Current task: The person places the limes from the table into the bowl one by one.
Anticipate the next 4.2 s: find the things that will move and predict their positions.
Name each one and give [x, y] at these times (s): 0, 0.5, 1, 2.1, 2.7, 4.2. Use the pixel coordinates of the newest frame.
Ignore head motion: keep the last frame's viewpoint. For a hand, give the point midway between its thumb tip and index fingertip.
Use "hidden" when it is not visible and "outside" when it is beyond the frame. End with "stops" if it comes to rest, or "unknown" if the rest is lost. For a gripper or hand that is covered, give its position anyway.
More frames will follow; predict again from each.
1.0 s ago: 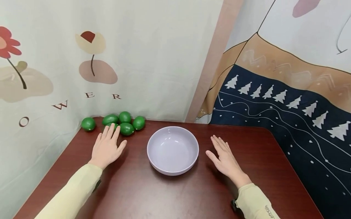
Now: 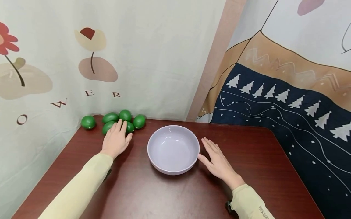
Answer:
green lime: [127, 127] [127, 127] [127, 127] [128, 129] [127, 132] [144, 131]
left hand: [122, 128] [124, 126] [124, 127] [123, 130] [122, 132] [140, 132]

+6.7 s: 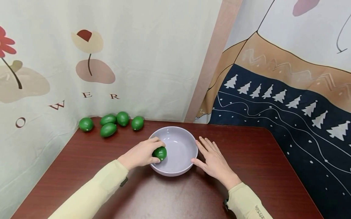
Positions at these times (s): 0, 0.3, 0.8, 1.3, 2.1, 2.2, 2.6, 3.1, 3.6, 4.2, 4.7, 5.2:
left hand: [156, 155] [157, 157] [157, 160] [158, 159] [152, 146] [150, 145] [144, 142] [136, 139] [125, 135] [114, 131] [107, 129] [103, 126]

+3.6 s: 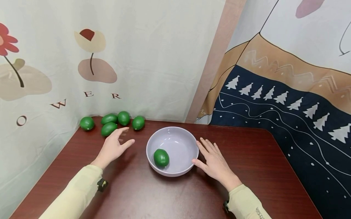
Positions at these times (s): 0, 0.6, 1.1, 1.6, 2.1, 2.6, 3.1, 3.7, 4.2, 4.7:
green lime: [109, 129] [109, 129] [109, 129] [109, 129] [110, 128] [110, 127] [111, 128] [112, 128] [114, 129] [118, 129]
left hand: [126, 134] [115, 131] [107, 128] [104, 126] [103, 125] [104, 126] [105, 127] [106, 127] [108, 127] [113, 128]

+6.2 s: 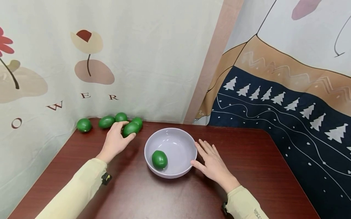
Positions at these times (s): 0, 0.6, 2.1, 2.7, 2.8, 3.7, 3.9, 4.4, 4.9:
green lime: [131, 130] [138, 131] [156, 137] [161, 140] [161, 140] [164, 141] [164, 141] stops
left hand: [126, 128] [134, 130] [152, 137] [157, 139] [158, 140] [160, 141] [160, 142] [159, 144] [159, 145]

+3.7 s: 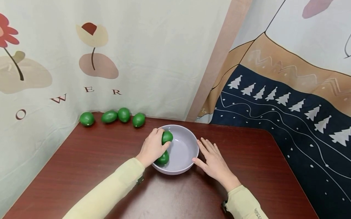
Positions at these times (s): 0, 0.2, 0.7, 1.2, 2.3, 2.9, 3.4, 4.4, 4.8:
left hand: [162, 138] [162, 138] [161, 140] [161, 141] [161, 142] [157, 139] [148, 135] [135, 128] [133, 126]

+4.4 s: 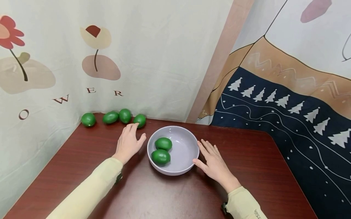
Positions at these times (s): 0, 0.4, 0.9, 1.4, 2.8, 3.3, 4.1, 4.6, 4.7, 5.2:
left hand: [136, 129] [134, 127] [135, 125] [134, 123] [136, 121] [136, 122] [135, 121] [133, 122] stops

